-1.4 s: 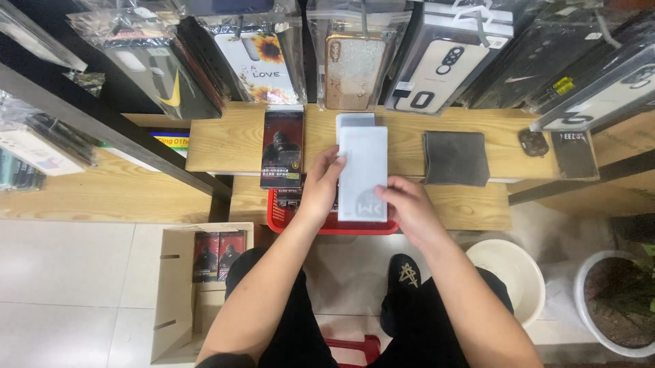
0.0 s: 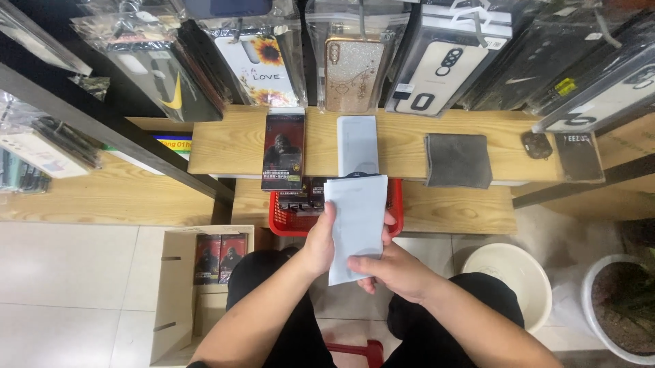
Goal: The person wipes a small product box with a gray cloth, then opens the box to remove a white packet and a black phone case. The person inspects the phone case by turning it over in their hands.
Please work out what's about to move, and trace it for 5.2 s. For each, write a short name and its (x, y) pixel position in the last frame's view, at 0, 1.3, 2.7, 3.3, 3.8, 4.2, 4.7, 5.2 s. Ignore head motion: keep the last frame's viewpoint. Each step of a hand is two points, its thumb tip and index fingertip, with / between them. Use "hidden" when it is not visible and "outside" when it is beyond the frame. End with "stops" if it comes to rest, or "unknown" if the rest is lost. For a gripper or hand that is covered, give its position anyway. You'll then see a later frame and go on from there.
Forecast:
white paper sleeve: (357, 227) (383, 287) (343, 208) (322, 197) (298, 184) (297, 182) (327, 198) (324, 195)
black screen protector with wing logo: (359, 175) (404, 214) (366, 254) (350, 241) (329, 228) (327, 223) (348, 244) (347, 242)
left hand: (327, 203)/(391, 221) (377, 259)/(423, 279) (337, 212)/(396, 239) (318, 201)/(356, 200) (299, 186)/(321, 183) (296, 189)/(351, 195) (328, 209)/(363, 210) (328, 200)/(370, 208)
right hand: (347, 261)/(346, 265) (436, 191)/(394, 181) (400, 195)/(373, 181) (366, 238)/(350, 199) (346, 304)/(319, 257) (348, 325)/(313, 286) (367, 257)/(344, 221) (384, 248)/(369, 197)

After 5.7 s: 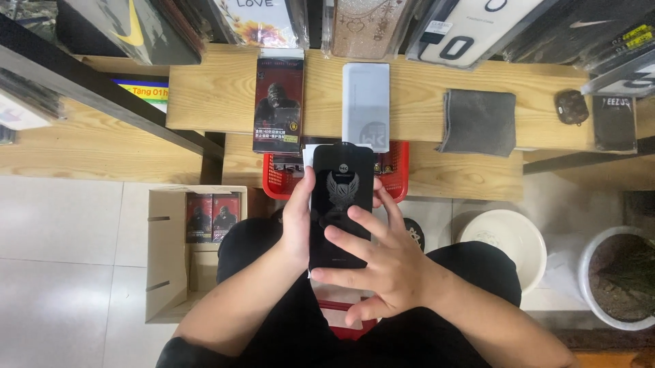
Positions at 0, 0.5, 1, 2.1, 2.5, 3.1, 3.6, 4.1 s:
white paper sleeve: (308, 156) (337, 176) (331, 169) (347, 182) (351, 185) (311, 158) (355, 189) (352, 190)
black screen protector with wing logo: (342, 209) (358, 229) (353, 224) (362, 234) (363, 235) (341, 207) (363, 237) (365, 235)
left hand: (306, 166)/(369, 174) (338, 189)/(384, 200) (332, 174)/(378, 189) (341, 191)/(381, 185) (347, 194)/(390, 206) (308, 165)/(366, 173) (350, 194)/(398, 192) (364, 198)/(391, 187)
right hand: (349, 324)/(311, 278) (384, 246)/(355, 196) (380, 252)/(365, 186) (387, 247)/(360, 192) (402, 230)/(381, 174) (333, 305)/(304, 260) (377, 251)/(358, 193) (384, 232)/(378, 170)

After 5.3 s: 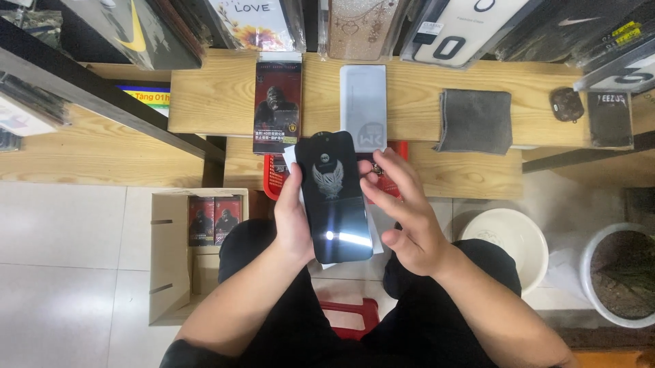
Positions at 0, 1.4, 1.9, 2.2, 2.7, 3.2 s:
white paper sleeve: (291, 158) (312, 227) (323, 257) (323, 255) (325, 251) (317, 244)
black screen protector with wing logo: (334, 198) (329, 194) (320, 193) (313, 192) (316, 191) (331, 197)
left hand: (302, 160)/(342, 155) (286, 166)/(300, 127) (269, 158)/(305, 132) (262, 157)/(302, 132) (267, 157)/(306, 136) (295, 159)/(316, 135)
right hand: (387, 240)/(362, 183) (370, 312)/(336, 263) (371, 291)/(345, 247) (383, 289)/(355, 240) (382, 289)/(358, 238) (370, 305)/(338, 259)

